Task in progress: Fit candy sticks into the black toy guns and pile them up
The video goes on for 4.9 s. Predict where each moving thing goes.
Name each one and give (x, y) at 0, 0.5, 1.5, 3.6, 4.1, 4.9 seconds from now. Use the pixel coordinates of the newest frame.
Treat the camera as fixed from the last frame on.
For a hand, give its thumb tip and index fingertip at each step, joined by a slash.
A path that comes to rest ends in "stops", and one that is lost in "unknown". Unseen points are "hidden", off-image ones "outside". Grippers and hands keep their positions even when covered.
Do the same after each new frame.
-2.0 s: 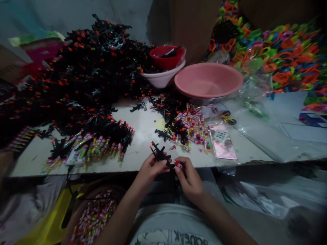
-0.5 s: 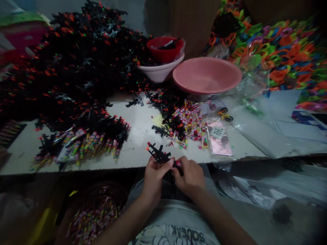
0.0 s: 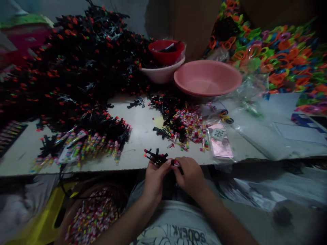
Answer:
black toy gun with orange tip: (157, 158) (112, 123) hidden hidden hidden hidden
black toy gun with orange tip: hidden hidden (154, 134) (149, 144) (74, 125) hidden
colorful candy stick: hidden hidden (186, 156) (165, 150) hidden hidden
left hand: (171, 160)/(165, 155) (118, 133)/(114, 128) (155, 140)/(153, 139) (170, 144)/(167, 137) (77, 127)/(75, 121) (86, 147)/(78, 133)
right hand: (174, 165)/(173, 163) (184, 150)/(185, 145) (189, 153)/(189, 155) (161, 158)/(164, 152) (178, 160)/(174, 156) (181, 159)/(178, 156)

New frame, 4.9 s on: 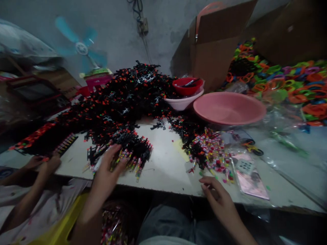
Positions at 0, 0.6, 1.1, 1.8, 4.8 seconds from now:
black toy gun with orange tip: hidden hidden (181, 142) (176, 161) hidden
small white case with dark pattern: (246, 166) (246, 166) (246, 166) (246, 166) (274, 157)
left hand: (126, 158)/(122, 146) (173, 157)/(172, 146) (183, 144)/(183, 142) (175, 168)/(176, 164) (182, 173)/(183, 167)
right hand: (204, 186)/(201, 183) (221, 182)/(218, 171) (214, 169)/(215, 168) (201, 178)/(197, 177) (277, 160)/(282, 154)

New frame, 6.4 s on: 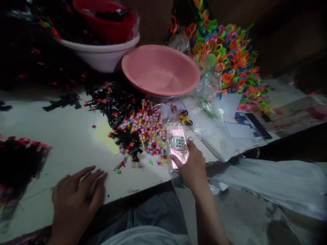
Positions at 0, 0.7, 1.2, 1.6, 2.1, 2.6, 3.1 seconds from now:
black toy gun with orange tip: hidden hidden hidden (118, 151) (83, 200) (66, 221) (63, 229)
colorful candy stick: hidden hidden hidden (158, 169) (118, 201) (110, 216) (112, 217)
black toy gun with orange tip: hidden hidden hidden hidden (91, 187) (90, 195) (90, 195)
left hand: (102, 181)/(102, 174) (96, 185)/(99, 176) (105, 160)/(116, 144) (110, 150)/(117, 144) (96, 216)/(102, 182) (95, 227)/(98, 205) (94, 238)/(99, 217)
right hand: (172, 153)/(188, 141) (170, 150)/(187, 137) (154, 166)/(155, 161) (156, 172)/(158, 164) (110, 210)/(109, 197) (117, 218)/(116, 209) (116, 222)/(114, 215)

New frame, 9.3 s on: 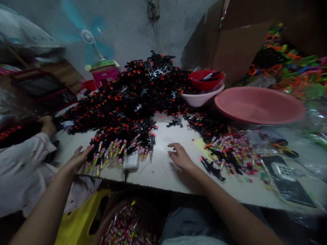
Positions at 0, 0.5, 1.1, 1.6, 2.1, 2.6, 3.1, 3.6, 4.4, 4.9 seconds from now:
black toy gun with orange tip: (212, 169) (212, 169) (212, 169) (208, 164) (200, 158) (206, 171) (209, 181) (180, 166) hidden hidden
colorful candy stick: hidden hidden hidden hidden (233, 172) (236, 190) (237, 194) (196, 192) hidden hidden
right hand: (170, 151)/(167, 147) (217, 186)/(211, 179) (252, 185)/(246, 177) (238, 177)/(231, 169) (230, 175)/(233, 171) (238, 193)/(233, 187) (238, 198)/(231, 193) (211, 201)/(212, 185) (237, 185)/(232, 178) (223, 171)/(222, 166)

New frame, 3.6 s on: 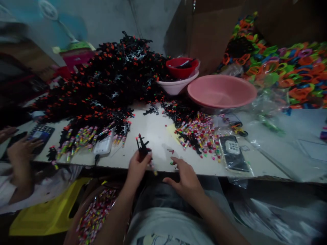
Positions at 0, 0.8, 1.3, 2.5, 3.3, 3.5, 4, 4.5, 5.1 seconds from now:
black toy gun with orange tip: hidden hidden hidden (187, 137) (151, 146) (155, 150) (182, 163) (177, 163) (173, 152)
colorful candy stick: hidden hidden hidden (197, 153) (164, 165) (180, 149) (198, 161) (201, 167) (191, 168)
left hand: (156, 155)/(153, 153) (107, 147)/(104, 142) (169, 140)/(173, 132) (182, 141)/(183, 136) (153, 142)/(149, 139) (162, 151)/(158, 144) (184, 170)/(181, 158) (165, 151)/(182, 166) (187, 165)/(182, 159)
right hand: (164, 174)/(169, 162) (191, 161)/(189, 156) (184, 151)/(185, 147) (199, 158)/(196, 153) (167, 169)/(164, 166) (180, 155)/(179, 153) (194, 160)/(193, 165) (196, 166)/(195, 167) (193, 171)/(192, 167)

